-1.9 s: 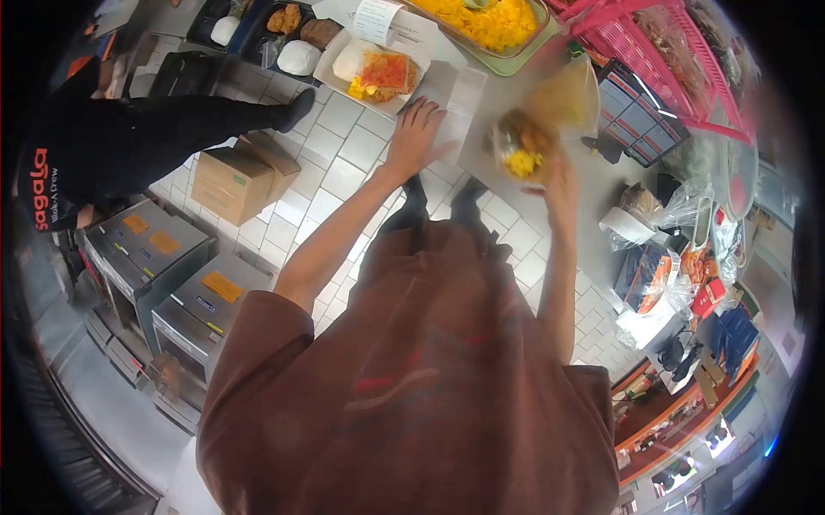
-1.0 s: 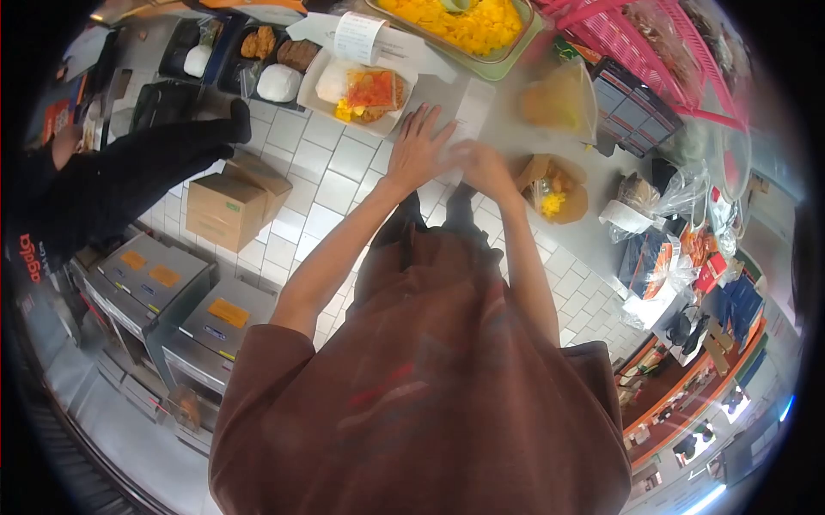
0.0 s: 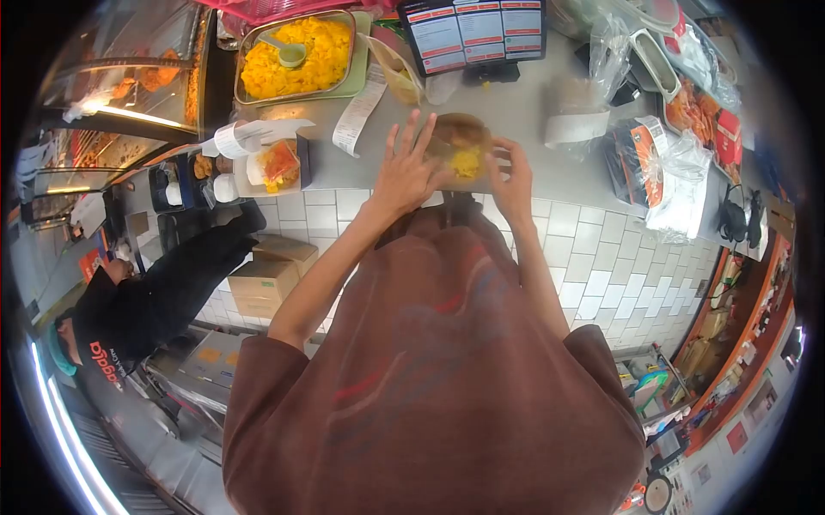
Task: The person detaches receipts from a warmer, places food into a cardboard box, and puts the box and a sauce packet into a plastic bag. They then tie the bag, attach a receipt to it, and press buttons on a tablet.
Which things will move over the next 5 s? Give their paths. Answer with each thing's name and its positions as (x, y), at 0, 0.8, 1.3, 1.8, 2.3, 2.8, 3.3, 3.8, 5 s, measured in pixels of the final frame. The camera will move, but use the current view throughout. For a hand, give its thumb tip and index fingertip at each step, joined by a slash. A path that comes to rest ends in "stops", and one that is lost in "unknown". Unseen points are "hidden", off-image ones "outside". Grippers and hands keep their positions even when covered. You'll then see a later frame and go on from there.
brown cardboard food box: (459, 149) (467, 155) (442, 140) (455, 135) (466, 158) (468, 159) (466, 160) (470, 159) (490, 119)
white paper receipt: (358, 116) (358, 116) (358, 116) (358, 116) (358, 116) (358, 116) (358, 116) (358, 116) (460, 156)
left hand: (450, 174)/(440, 159) (467, 158)/(469, 123) (446, 167)/(439, 119) (457, 134)/(461, 104) (457, 165)/(462, 141) (463, 154)/(461, 148) (469, 159)/(468, 150) (467, 151)/(464, 143) (451, 170)/(463, 156)
right hand: (490, 155)/(494, 140) (488, 154)/(497, 127) (456, 165)/(447, 130) (474, 153)/(462, 139) (481, 161)/(485, 152) (478, 164)/(478, 163) (475, 163)/(474, 158) (483, 148)/(484, 145) (476, 145)/(507, 95)

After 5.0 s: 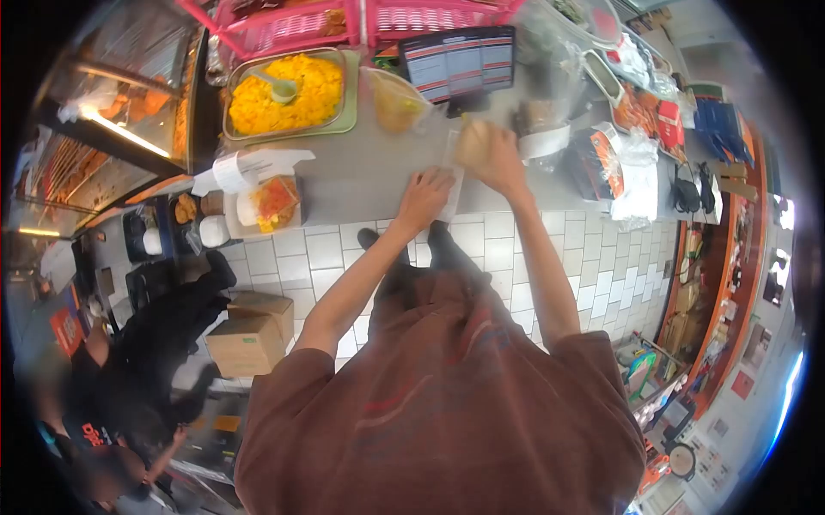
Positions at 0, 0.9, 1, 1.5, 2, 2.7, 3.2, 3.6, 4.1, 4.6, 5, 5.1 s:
clear plastic bag: hidden (629, 175) (631, 172) (637, 184) (635, 177) (680, 186) (691, 253) (702, 236) (671, 236) (622, 243) (557, 273) (526, 248)
left hand: (443, 194)/(453, 180) (637, 227)/(638, 225) (654, 200)/(659, 189) (627, 174)/(642, 142) (621, 179)/(622, 142) (619, 171)/(624, 146) (632, 171)/(630, 139) (702, 203)/(698, 196) (669, 264)/(654, 235) (574, 260)/(578, 256) (497, 270)/(500, 271) (462, 270)/(462, 276)
right hand: (466, 168)/(488, 121) (627, 163)/(626, 164) (630, 166)/(629, 166) (619, 162)/(620, 159) (643, 174)/(639, 174) (678, 210)/(679, 203) (722, 273)/(726, 272) (729, 223)/(728, 217) (705, 201)/(703, 197) (708, 241)/(712, 215) (680, 297)/(698, 264) (665, 271)/(676, 241)

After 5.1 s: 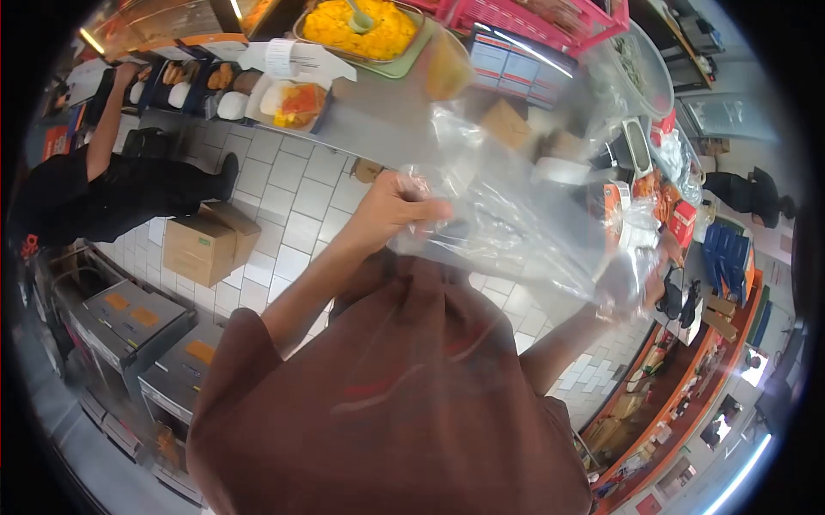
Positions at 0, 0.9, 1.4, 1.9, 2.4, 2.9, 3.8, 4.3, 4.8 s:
clear plastic bag: (509, 212) (279, 228) (315, 267) (314, 196) (325, 180) (355, 190) (368, 204) (400, 132) (404, 128)
left hand: (438, 207)/(435, 216) (301, 224)/(310, 229) (345, 265)/(328, 266) (264, 218)/(253, 245) (270, 216)/(250, 208) (312, 192)/(305, 179) (269, 205)/(283, 190) (368, 92)/(358, 93) (400, 149)/(422, 118)
right hand: (643, 295)/(662, 267) (338, 220)/(340, 204) (333, 241)/(341, 237) (381, 155)/(392, 135) (384, 148)/(397, 133) (396, 150)/(397, 120) (454, 203)/(441, 206) (431, 149)/(426, 127) (483, 128)/(491, 95)

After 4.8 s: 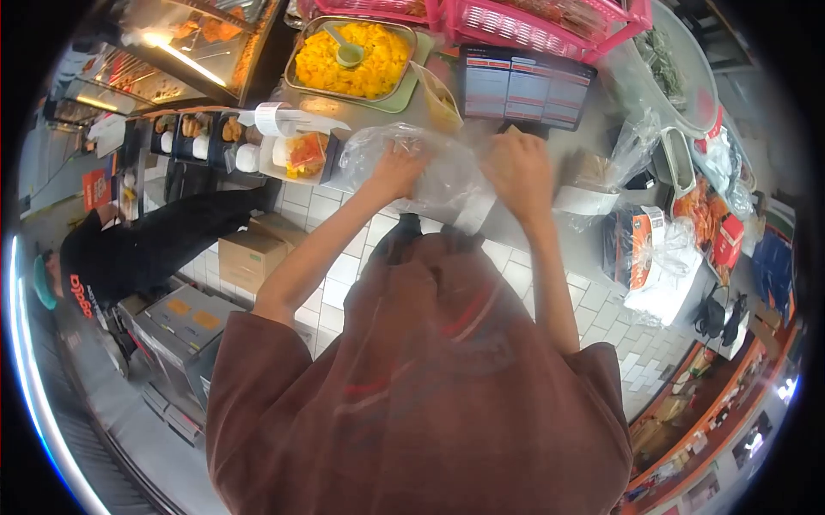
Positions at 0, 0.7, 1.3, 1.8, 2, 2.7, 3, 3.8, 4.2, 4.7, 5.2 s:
brown cardboard food box: (505, 152) (411, 175) (432, 173) (429, 176) (434, 177) (433, 177) (434, 172) (456, 195) (459, 172) (451, 174) (457, 183)
clear plastic bag: (412, 167) (382, 163) (431, 166) (449, 173) (452, 170) (450, 171) (448, 170) (426, 180) (438, 174) (443, 178) (453, 200)
small sauce packet: hidden hidden hidden hidden hidden (738, 181) (774, 219) hidden hidden hidden hidden
left hand: (411, 189)/(430, 154) (365, 159)/(351, 134) (392, 173)/(391, 132) (454, 199)/(428, 154) (459, 202)/(435, 153) (457, 201)/(434, 153) (460, 190)/(434, 150) (436, 214)/(440, 179) (447, 191)/(441, 147) (376, 177)/(366, 177) (430, 228)/(407, 175)
right hand: (481, 178)/(488, 139) (407, 202)/(389, 145) (496, 217)/(489, 189) (706, 156)/(708, 159) (705, 148)/(711, 152) (736, 179)/(735, 176) (775, 227)/(774, 229) (435, 164)/(445, 171) (463, 158)/(478, 146) (521, 188)/(534, 170) (441, 226)/(466, 147)

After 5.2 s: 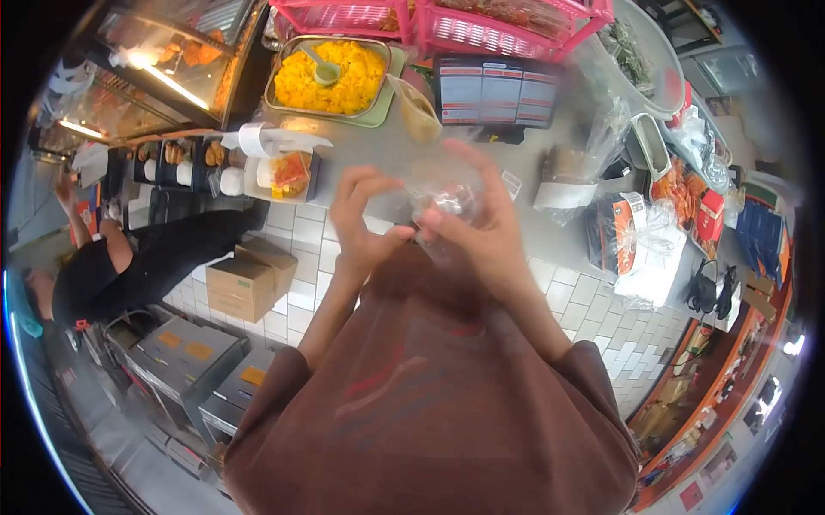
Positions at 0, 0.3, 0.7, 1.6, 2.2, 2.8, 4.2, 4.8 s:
brown cardboard food box: (441, 187) hidden hidden (477, 183) (495, 204) (488, 198) (477, 211) (476, 210)
clear plastic bag: (441, 200) (464, 193) (466, 205) (456, 198) (484, 225) (477, 219) (465, 174) (472, 172)
left hand: (421, 229)/(394, 181) (450, 203)/(446, 166) (473, 211)/(480, 182) (443, 180)/(457, 162) (467, 208)/(485, 197) (459, 216)/(461, 207) (469, 197)/(469, 191) (466, 199)/(462, 187)
right hand: (433, 223)/(449, 148) (424, 255)/(413, 216) (349, 257)/(362, 235) (653, 139)/(652, 140) (642, 134)/(639, 134) (657, 149)/(661, 147) (489, 193)/(483, 194) (482, 196)/(484, 193)

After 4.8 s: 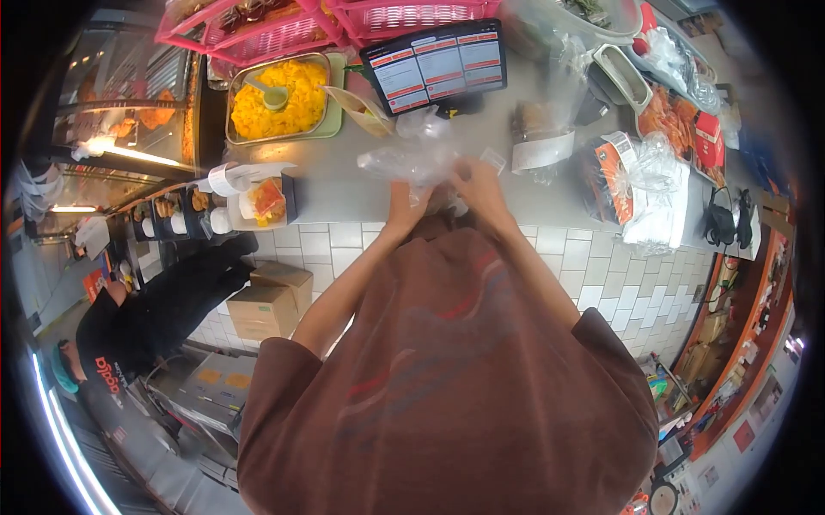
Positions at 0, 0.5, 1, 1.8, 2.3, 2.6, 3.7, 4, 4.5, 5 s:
brown cardboard food box: (438, 193) (442, 183) (392, 175) stops
white paper receipt: (490, 162) (473, 186) (484, 170) (460, 178) (461, 178) (466, 107) (426, 212) (391, 196) (396, 191) (400, 188)
clear plastic bag: (420, 157) (426, 156) (374, 177) stops
left hand: (436, 182)/(432, 171) (429, 178)/(423, 168) (481, 207)/(471, 186) (449, 166)/(457, 160) (459, 162)/(462, 165) (466, 110)/(457, 112) (398, 227)/(394, 220) (372, 206)/(370, 200) (370, 214)/(370, 215) (378, 213)/(377, 214)
right hand: (450, 176)/(452, 172) (467, 164)/(473, 151) (477, 182)/(482, 161) (598, 85)/(603, 85) (610, 111)/(607, 114) (615, 110)/(622, 114) (475, 192)/(477, 187) (429, 178)/(437, 174) (444, 163)/(450, 161) (420, 151)/(423, 145)

